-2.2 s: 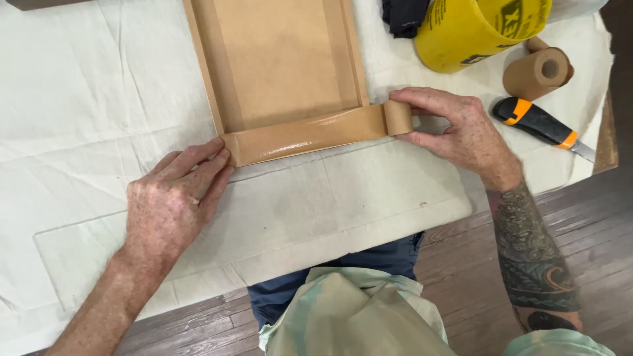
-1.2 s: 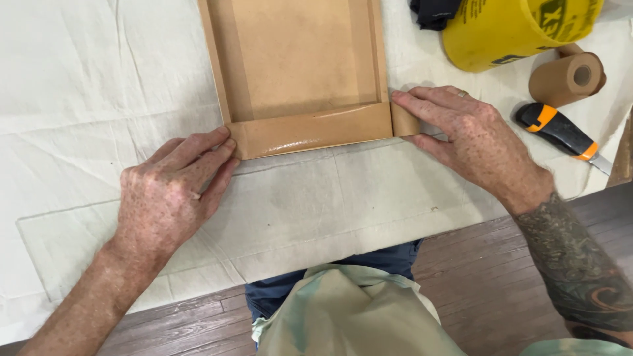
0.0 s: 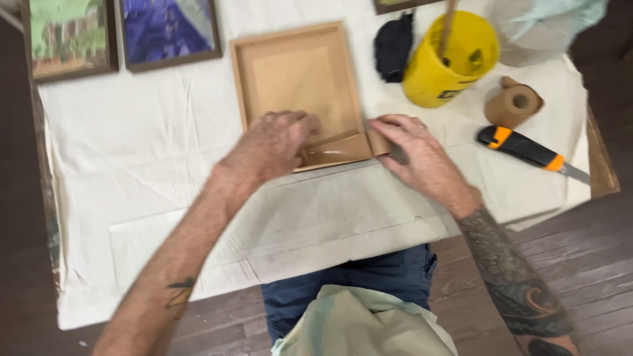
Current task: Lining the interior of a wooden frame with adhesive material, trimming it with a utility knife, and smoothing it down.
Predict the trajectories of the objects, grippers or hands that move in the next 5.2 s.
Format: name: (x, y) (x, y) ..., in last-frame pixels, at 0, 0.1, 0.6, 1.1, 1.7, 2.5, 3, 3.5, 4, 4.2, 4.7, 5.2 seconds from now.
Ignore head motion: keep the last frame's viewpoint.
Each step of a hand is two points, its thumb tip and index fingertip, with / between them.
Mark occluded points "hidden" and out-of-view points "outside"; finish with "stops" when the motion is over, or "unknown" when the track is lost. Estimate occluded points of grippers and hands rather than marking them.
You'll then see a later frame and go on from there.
brown paper tape strip: (334, 150) (354, 149) (374, 161) (384, 167) (388, 170) (425, 210) (439, 208) (442, 208) (445, 204) (449, 208) (441, 203) (436, 198)
small coil of brown paper tape: (380, 141) (379, 143) (400, 134) (398, 123) (399, 130) (417, 139) (426, 155) hidden hidden hidden hidden hidden
left hand: (297, 158)/(312, 134) (333, 152)/(353, 125) (370, 172)/(361, 151) (377, 185)/(382, 160) (391, 188)/(387, 187) (426, 184)/(423, 162) (446, 184)/(443, 169) (447, 178)/(448, 165) (452, 172)/(452, 165) (453, 171)/(459, 170) (451, 176)/(458, 176) (430, 175)/(438, 157)
right hand: (380, 160)/(369, 125) (380, 161)/(367, 128) (399, 146)/(400, 125) (389, 163)/(391, 144) (395, 154)/(393, 148) (432, 179)/(447, 158) (461, 171)/(465, 155) (480, 179)/(474, 164) (462, 168)/(469, 160) (458, 168)/(465, 166) (459, 171)/(468, 175) (450, 173)/(451, 171)

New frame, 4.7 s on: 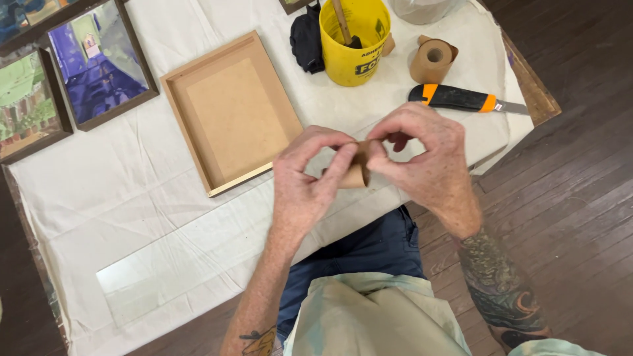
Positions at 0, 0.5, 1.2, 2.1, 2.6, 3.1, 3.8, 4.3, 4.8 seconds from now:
black and orange utility knife: (463, 100) (463, 100) (463, 100) (463, 100) (463, 100) (453, 98) (541, 115) (451, 144) (431, 144)
left hand: (353, 145)/(357, 144) (343, 149)/(341, 131) (339, 153)/(344, 147) (322, 148)/(328, 141) (346, 164)/(349, 161) (347, 168)/(346, 159) (343, 162)/(348, 152) (350, 163)/(359, 154) (360, 175)/(359, 147)
right hand: (367, 139)/(372, 140) (357, 143)/(353, 141) (360, 150)/(357, 149) (363, 150)/(360, 150) (359, 151)/(355, 148) (454, 122)/(456, 98) (492, 109)/(500, 103) (417, 155)/(425, 137) (402, 148)/(409, 135)

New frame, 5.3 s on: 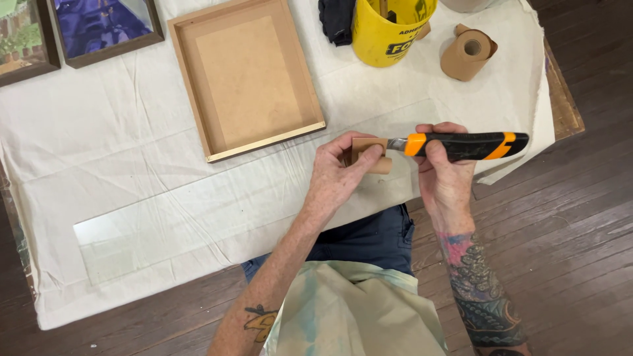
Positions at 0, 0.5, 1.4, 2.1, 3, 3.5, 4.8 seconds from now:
brown paper tape strip: (370, 154) (373, 153) (375, 158) (363, 134) (318, 152) (384, 180) (557, 142)
small coil of brown paper tape: hidden hidden hidden hidden (338, 123) (344, 110) (344, 110)
black and orange utility knife: (459, 145) (475, 142) (467, 150) (481, 106) (488, 113) stops
left hand: (381, 149)/(383, 142) (380, 153)/(381, 149) (385, 161)/(384, 152) (350, 148)/(364, 130) (314, 140)/(311, 128) (387, 169)/(386, 164) (562, 125)/(566, 117)
right hand: (431, 140)/(439, 128) (448, 137)/(457, 126) (441, 144)/(452, 132) (473, 121)/(478, 87) (336, 150)/(349, 117) (388, 197)/(396, 175) (553, 157)/(564, 140)

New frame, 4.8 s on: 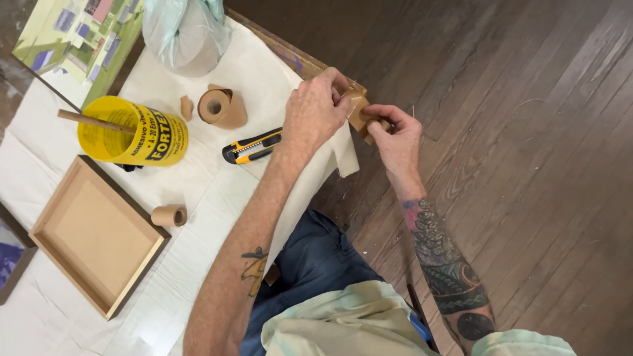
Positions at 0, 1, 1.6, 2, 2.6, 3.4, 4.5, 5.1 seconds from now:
brown paper tape strip: (360, 114) (359, 110) (345, 100) (334, 91) (365, 84) (394, 160) (380, 134) (364, 115)
left hand: (349, 100)/(347, 90) (356, 87)/(338, 97) (331, 72)/(316, 78) (312, 61)/(299, 60) (344, 50)/(344, 50) (367, 128)/(377, 113) (368, 98)/(353, 99) (358, 91)/(341, 93)
right hand: (370, 126)/(365, 107) (367, 126)/(365, 109) (368, 125)/(364, 117) (360, 119)/(364, 103) (382, 94)/(384, 81) (373, 108)/(373, 103) (375, 126)/(379, 118) (366, 113)/(376, 118)

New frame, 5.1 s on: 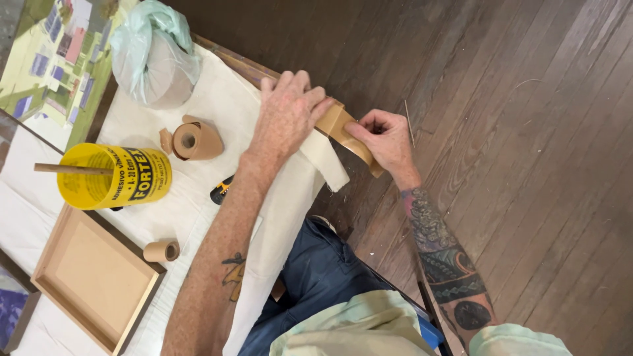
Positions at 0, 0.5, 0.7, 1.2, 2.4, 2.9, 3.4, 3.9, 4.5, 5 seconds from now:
brown paper tape strip: (342, 129) (307, 103) (307, 100) (328, 119) (355, 139) (367, 142) (311, 110) (336, 119) (270, 245) (164, 349)
left hand: (333, 105)/(316, 109) (286, 71)/(270, 81) (283, 65)/(267, 72) (312, 96)/(296, 100) (331, 115)/(334, 106) (335, 119)/(338, 113) (268, 83)/(271, 82) (314, 94)/(321, 95) (192, 279)/(184, 271) outside
right hand: (345, 125)/(356, 129) (324, 99)/(343, 106) (343, 85)/(337, 98) (356, 113)/(364, 136) (396, 130)/(398, 161) (401, 153)/(407, 146) (352, 133)/(355, 139) (360, 144)/(364, 156) (330, 209)/(325, 205) (157, 345)/(149, 343)

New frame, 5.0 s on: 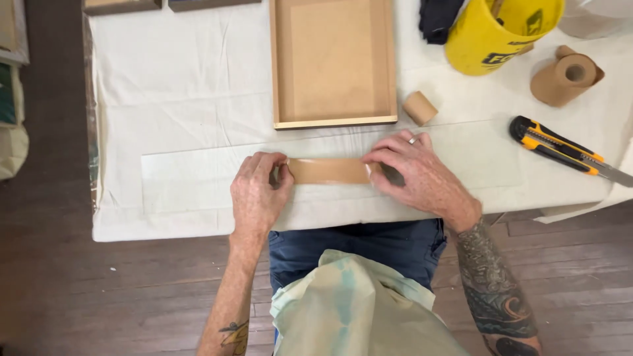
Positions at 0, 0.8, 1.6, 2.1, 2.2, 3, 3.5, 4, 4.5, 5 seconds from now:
brown paper tape strip: (329, 171) (343, 172) (343, 172) (343, 172) (343, 172) (295, 168) (332, 167) (327, 169) (328, 168) (313, 170)
foam brush with wooden handle: (497, 8) hidden (522, 21) (530, 21) (542, 23) (338, 164) (320, 165) (388, 164) (454, 151) (358, 170)
yellow plastic tub: (500, 34) (500, 34) (510, 30) (516, 33) (522, 28) (436, 60) stops
left hand: (281, 168)/(284, 160) (318, 127)/(306, 97) (492, 80)/outside (495, 81)/outside (500, 79)/outside (285, 182)/(288, 175) (282, 178)/(283, 172) (281, 177)/(281, 172) (278, 176)/(279, 173) (276, 177)/(276, 174)
right hand: (371, 172)/(366, 163) (543, 62)/(542, 51) (515, 17)/(530, 13) (522, 26)/(548, 3) (538, 17)/outside (343, 161)/(333, 158) (313, 166)/(308, 159) (382, 162)/(379, 159) (446, 144)/(440, 143) (348, 178)/(347, 168)

